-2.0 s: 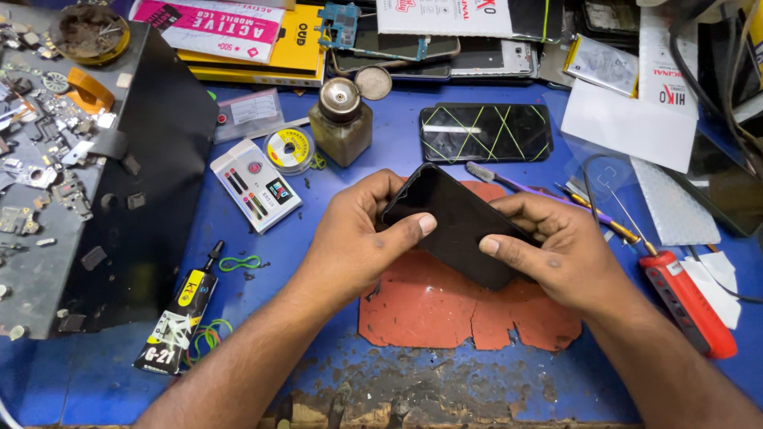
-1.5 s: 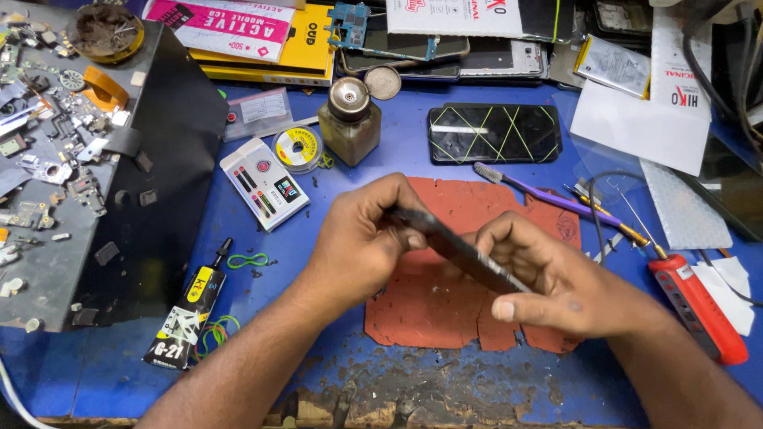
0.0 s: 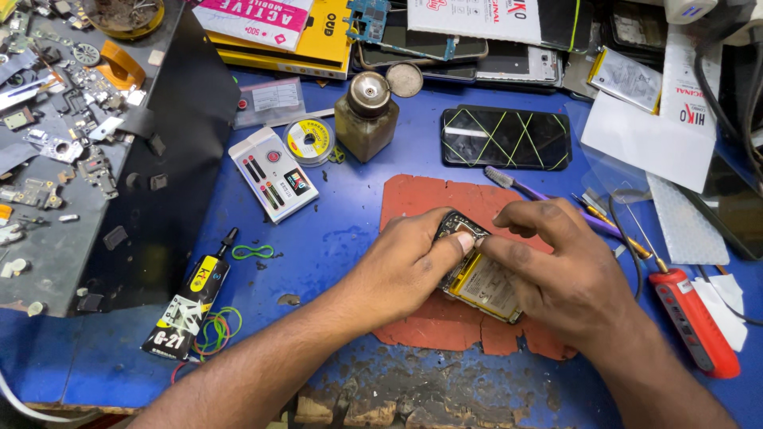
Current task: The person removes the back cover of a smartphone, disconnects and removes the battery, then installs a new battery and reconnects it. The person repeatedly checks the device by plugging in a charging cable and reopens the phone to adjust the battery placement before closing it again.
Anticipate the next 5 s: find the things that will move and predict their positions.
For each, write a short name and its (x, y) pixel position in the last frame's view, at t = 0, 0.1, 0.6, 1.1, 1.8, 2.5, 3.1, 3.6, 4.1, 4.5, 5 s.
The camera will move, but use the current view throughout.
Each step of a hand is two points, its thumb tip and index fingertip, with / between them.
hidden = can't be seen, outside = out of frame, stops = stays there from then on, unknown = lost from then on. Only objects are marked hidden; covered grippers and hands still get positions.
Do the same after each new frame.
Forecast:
black smartphone with exposed battery: (479, 269) (479, 271) (476, 265) (478, 267) (487, 267) (485, 268) hidden hidden hidden (496, 305) (501, 291)
left hand: (466, 236)/(461, 244) (465, 237)/(460, 245) (460, 226)/(456, 235) (467, 234)/(463, 244) (466, 235)/(461, 247) (465, 241)/(460, 254) (498, 275)/(491, 266) (492, 299)/(486, 292) (491, 292)/(488, 284) (476, 290)/(474, 289) (482, 268)/(471, 275)
right hand: (509, 259)/(488, 240) (510, 261)/(489, 239) (507, 255)/(478, 229) (497, 248)/(490, 233) (509, 236)/(501, 215) (499, 248)/(513, 220) (538, 284)/(566, 253) unknown

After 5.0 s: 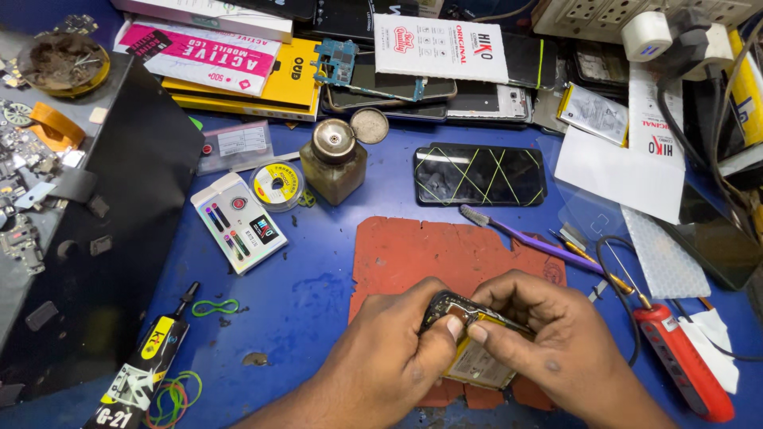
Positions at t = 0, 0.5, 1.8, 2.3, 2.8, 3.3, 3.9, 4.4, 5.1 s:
black smartphone with exposed battery: (477, 341) (478, 340) (469, 331) (457, 315) (425, 272) (461, 269) (445, 273) (444, 265) (415, 274)
left hand: (453, 321)/(443, 326) (456, 327)/(445, 332) (447, 307)/(442, 320) (424, 273)/(431, 290) (391, 238)/(406, 224) (391, 242)/(422, 253) (403, 270)/(393, 263) (413, 264)/(409, 246) (429, 280)/(398, 245)
right hand: (481, 336)/(473, 310) (482, 335)/(477, 316) (468, 315)/(467, 306) (476, 305)/(480, 250) (467, 313)/(450, 279) (505, 295)/(495, 263) (474, 308)/(473, 277) (461, 300)/(476, 296) (453, 333)/(452, 301)

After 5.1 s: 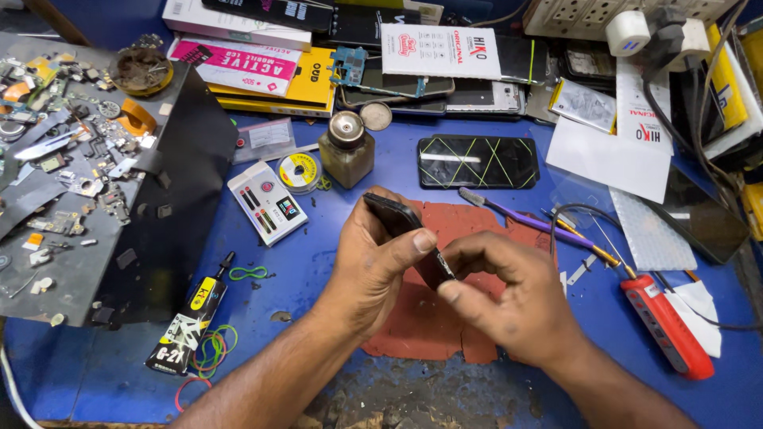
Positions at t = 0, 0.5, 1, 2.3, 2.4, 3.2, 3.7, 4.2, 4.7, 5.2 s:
black smartphone with exposed battery: (415, 238) (428, 257) stops
left hand: (425, 239)/(400, 215) (447, 261)/(413, 227) (456, 272)/(417, 230) stops
right hand: (448, 290)/(448, 263) (469, 284)/(472, 284) (473, 294)/(478, 292) stops

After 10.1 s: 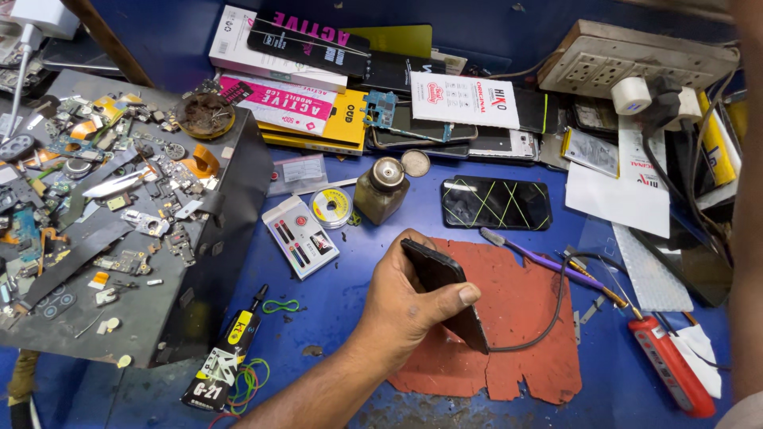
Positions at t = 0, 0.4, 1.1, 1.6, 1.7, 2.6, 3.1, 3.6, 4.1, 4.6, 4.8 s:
black smartphone with exposed battery: (446, 290) (444, 289) (445, 296) (420, 276) (421, 272) (456, 255) (414, 237) (373, 215) (417, 236) stops
black charging cable: (560, 298) (560, 301) (563, 309) (567, 282) (566, 277) (567, 257) (562, 257) (563, 256) (586, 262) (592, 261) (592, 261)
dark glass screen panel: (691, 262) (691, 262) (669, 249) (664, 258) stops
left hand: (472, 289)/(439, 262) (469, 288)/(436, 265) (468, 289)/(436, 262) (422, 267)/(388, 236) (418, 258)/(396, 234) (454, 285)/(457, 255) (447, 288)/(449, 269) (423, 267)/(416, 243) (443, 279)/(444, 252) (443, 283)/(438, 257) (445, 282)/(439, 260)

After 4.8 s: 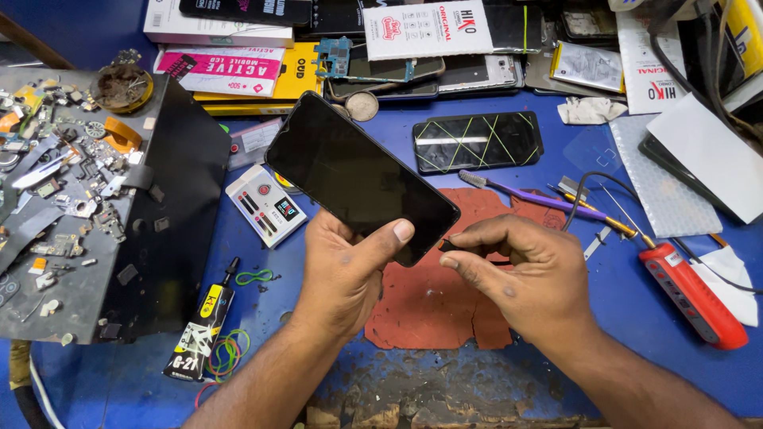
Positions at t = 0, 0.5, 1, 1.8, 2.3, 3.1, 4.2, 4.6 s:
black smartphone with exposed battery: (362, 179) (362, 180) (368, 184) (362, 178) (364, 179) (402, 230) (438, 240) (458, 226)
black charging cable: (582, 185) (580, 185) (580, 187) (576, 190) (576, 191) (589, 207) (600, 233) (604, 222)
left hand: (405, 228)/(397, 205) (406, 229)/(401, 205) (413, 232)/(409, 209) (410, 229)/(402, 208) (411, 230)/(407, 211) (384, 215)/(363, 172) (369, 211)/(384, 182) (336, 186)/(340, 184)
right hand: (451, 261)/(457, 244) (452, 260)/(457, 243) (451, 261)/(459, 251) (452, 256)/(448, 249) (452, 260)/(446, 246) (452, 270)/(459, 252) (480, 253)/(433, 235) (512, 232)/(440, 202)

